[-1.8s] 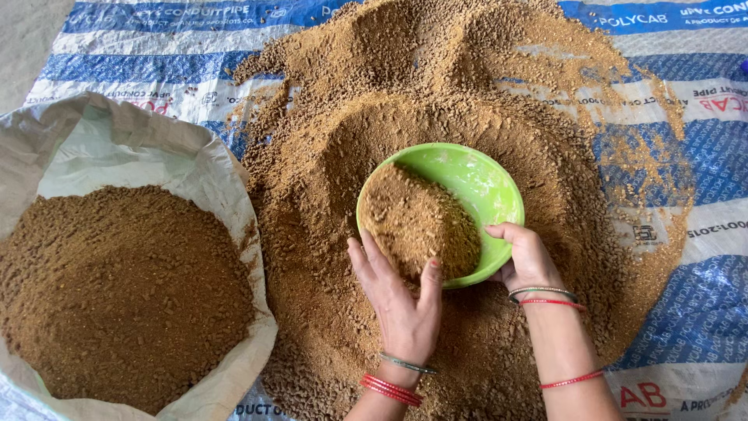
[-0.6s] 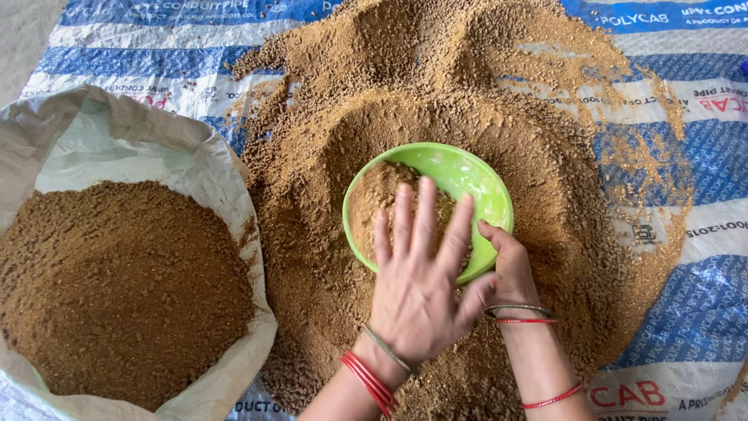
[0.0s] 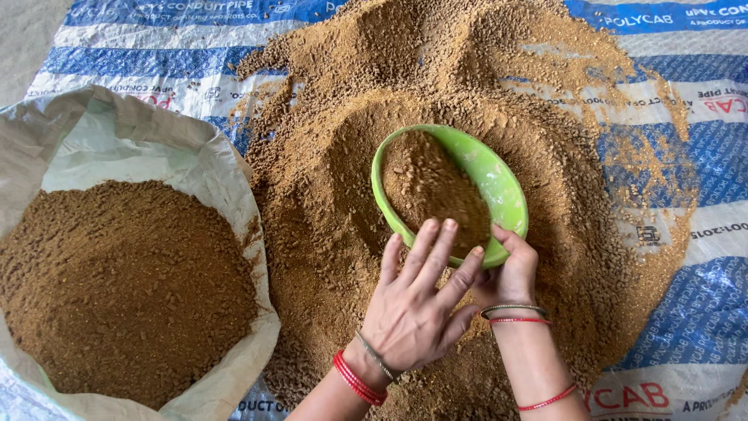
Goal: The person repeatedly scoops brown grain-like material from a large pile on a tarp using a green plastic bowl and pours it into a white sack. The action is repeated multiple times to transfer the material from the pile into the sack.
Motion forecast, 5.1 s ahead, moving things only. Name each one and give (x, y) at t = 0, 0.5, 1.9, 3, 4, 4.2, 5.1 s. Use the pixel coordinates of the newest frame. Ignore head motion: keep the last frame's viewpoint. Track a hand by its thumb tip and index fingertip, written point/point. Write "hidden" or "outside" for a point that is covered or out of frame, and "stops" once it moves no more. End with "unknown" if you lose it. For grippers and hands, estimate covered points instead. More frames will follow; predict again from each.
green plastic bowl: (450, 198) (431, 201) (50, 211) (431, 178) (379, 141) (370, 152) (370, 177)
left hand: (474, 312)/(479, 247) (440, 285)/(364, 210) (46, 249)/outside (407, 267)/(393, 233) (327, 178)/(312, 150) (330, 182)/(310, 160) (355, 213)/(328, 195)
right hand: (501, 225)/(482, 220) (481, 220)/(476, 215) (304, 245)/(304, 224) (469, 217)/(462, 188) (430, 175)/(426, 119) (429, 180)/(411, 123) (426, 201)/(405, 147)

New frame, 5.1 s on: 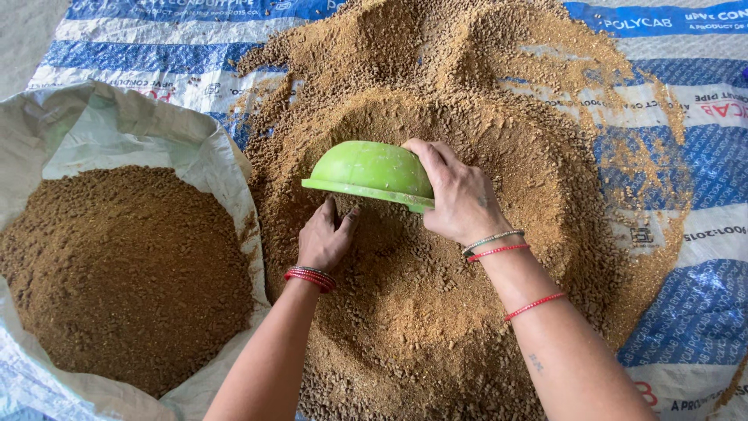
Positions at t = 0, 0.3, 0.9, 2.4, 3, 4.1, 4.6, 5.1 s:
green plastic bowl: (372, 175) (395, 197) (419, 215) (431, 203) (432, 213) (37, 197) (250, 147) (478, 155)
left hand: (355, 212)/(329, 194) (358, 216)/(337, 204) (376, 222)/(361, 212) (379, 189)/(344, 139) (433, 266)/(408, 200) (45, 222)/outside (287, 231)/(260, 224) (390, 253)/(368, 206)
right hand: (428, 201)/(408, 146) (444, 218)/(440, 166) (452, 229)/(468, 211) (474, 231)/(466, 237) (477, 232)/(473, 231) (353, 217)/(349, 197) (373, 213)/(352, 197) (516, 200)/(522, 169)

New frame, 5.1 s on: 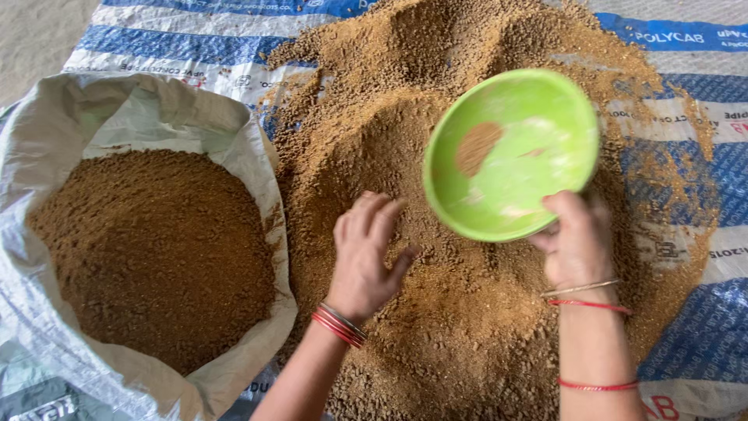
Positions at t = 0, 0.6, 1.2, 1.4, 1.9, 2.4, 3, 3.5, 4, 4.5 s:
green plastic bowl: (512, 154) (534, 129) (466, 186) (443, 204) (450, 216) (452, 216) (449, 202) (424, 227) (447, 204) (213, 172)
left hand: (417, 248)/(399, 199) (338, 194)/(296, 171) (359, 213)/(323, 190) (365, 211)/(333, 198) (387, 213)/(354, 207) (493, 221)/(462, 181) (447, 227)/(368, 186) (434, 186)/(383, 125) (481, 284)/(473, 248) (223, 219)/(203, 216)
right hand: (551, 201)/(556, 172) (544, 179)/(596, 115) (501, 221)/(510, 162) (475, 234)/(488, 179) (479, 228)/(480, 205) (504, 217)/(485, 219) (495, 240)/(491, 236) (484, 253)/(482, 224) (496, 221)/(480, 228) (379, 187)/(377, 165)

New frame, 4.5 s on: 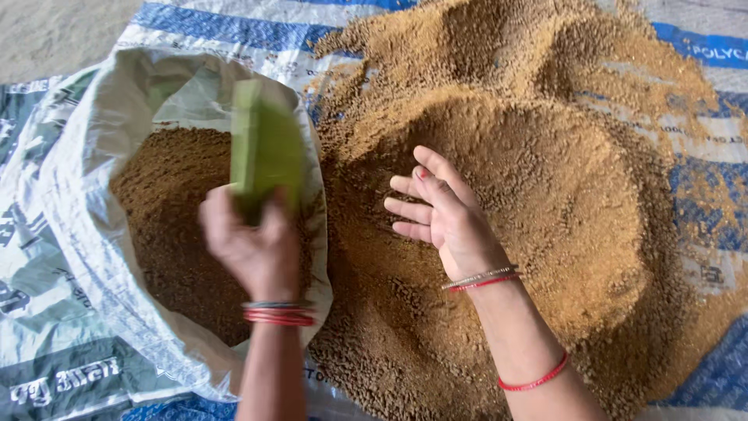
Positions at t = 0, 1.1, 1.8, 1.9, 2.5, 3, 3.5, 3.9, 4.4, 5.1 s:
green plastic bowl: (267, 152) (150, 150) (473, 186) (513, 183) (675, 189) (561, 202) (499, 217) (487, 227) (482, 223) (491, 211)
left hand: (272, 198)/(254, 194) (211, 194)/(194, 205) (468, 262)/(477, 253) (484, 265)/(482, 235) (383, 236)/(363, 209) (390, 234)/(368, 217) (381, 222)/(373, 230) (400, 224)/(387, 226) (516, 232)/(480, 207) (497, 236)/(425, 188)
right hand: (427, 176)/(420, 157) (394, 229)/(387, 210) (513, 207)/(506, 199) (557, 211)/(560, 197) (705, 230)/outside (596, 221)/(623, 178) (534, 235)/(554, 198) (530, 239)/(552, 213) (526, 230)/(538, 213) (533, 246)/(526, 234)

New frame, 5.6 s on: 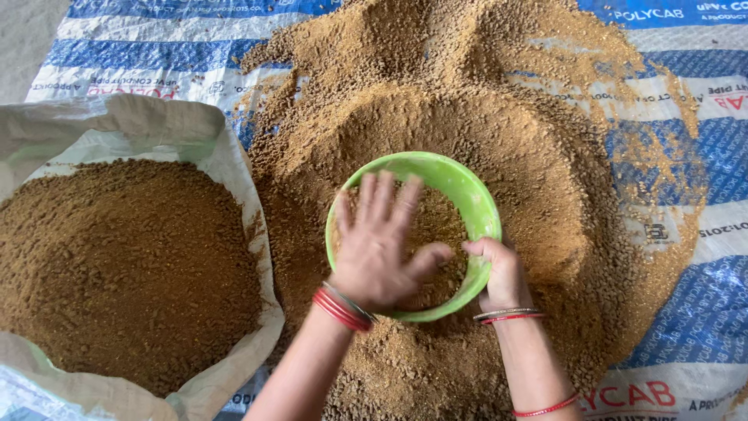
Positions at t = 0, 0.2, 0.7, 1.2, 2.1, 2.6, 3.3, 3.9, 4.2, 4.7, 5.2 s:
green plastic bowl: (414, 236) (427, 216) (142, 180) (146, 155) (508, 106) (402, 127) (401, 195) (424, 217) (415, 224) stops
left hand: (445, 247)/(410, 173) (458, 290)/(462, 236) (182, 246)/(158, 233) (204, 233)/(174, 229) (356, 197)/(329, 163) (352, 189)/(319, 162) (357, 219)/(331, 209) (389, 215)/(359, 208) (451, 222)/(423, 198) (413, 243)/(358, 211) (413, 221)/(373, 175)
right hand: (475, 242)/(472, 222) (480, 225)/(478, 212) (369, 190)/(378, 160) (339, 227)/(339, 204) (536, 149)/(580, 99) (431, 165)/(442, 101) (430, 211)/(432, 160) (462, 216)/(474, 204) (463, 230)/(470, 231) (476, 235)/(492, 200) (474, 236)/(485, 194)

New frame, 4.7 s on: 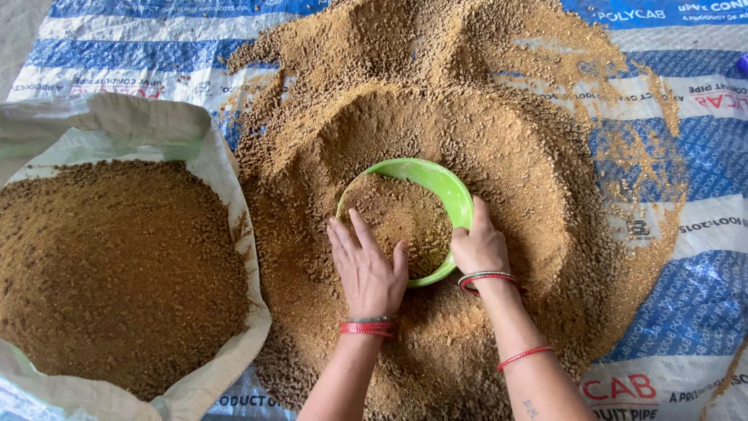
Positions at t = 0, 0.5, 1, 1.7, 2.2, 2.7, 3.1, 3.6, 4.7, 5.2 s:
left hand: (401, 243)/(346, 211) (402, 221)/(362, 175) (391, 236)/(348, 204) (396, 245)/(357, 212) (454, 279)/(420, 233) (421, 255)/(384, 217) (400, 239)/(358, 203) (389, 213)/(349, 178) (408, 226)/(378, 182) (430, 244)/(393, 208)

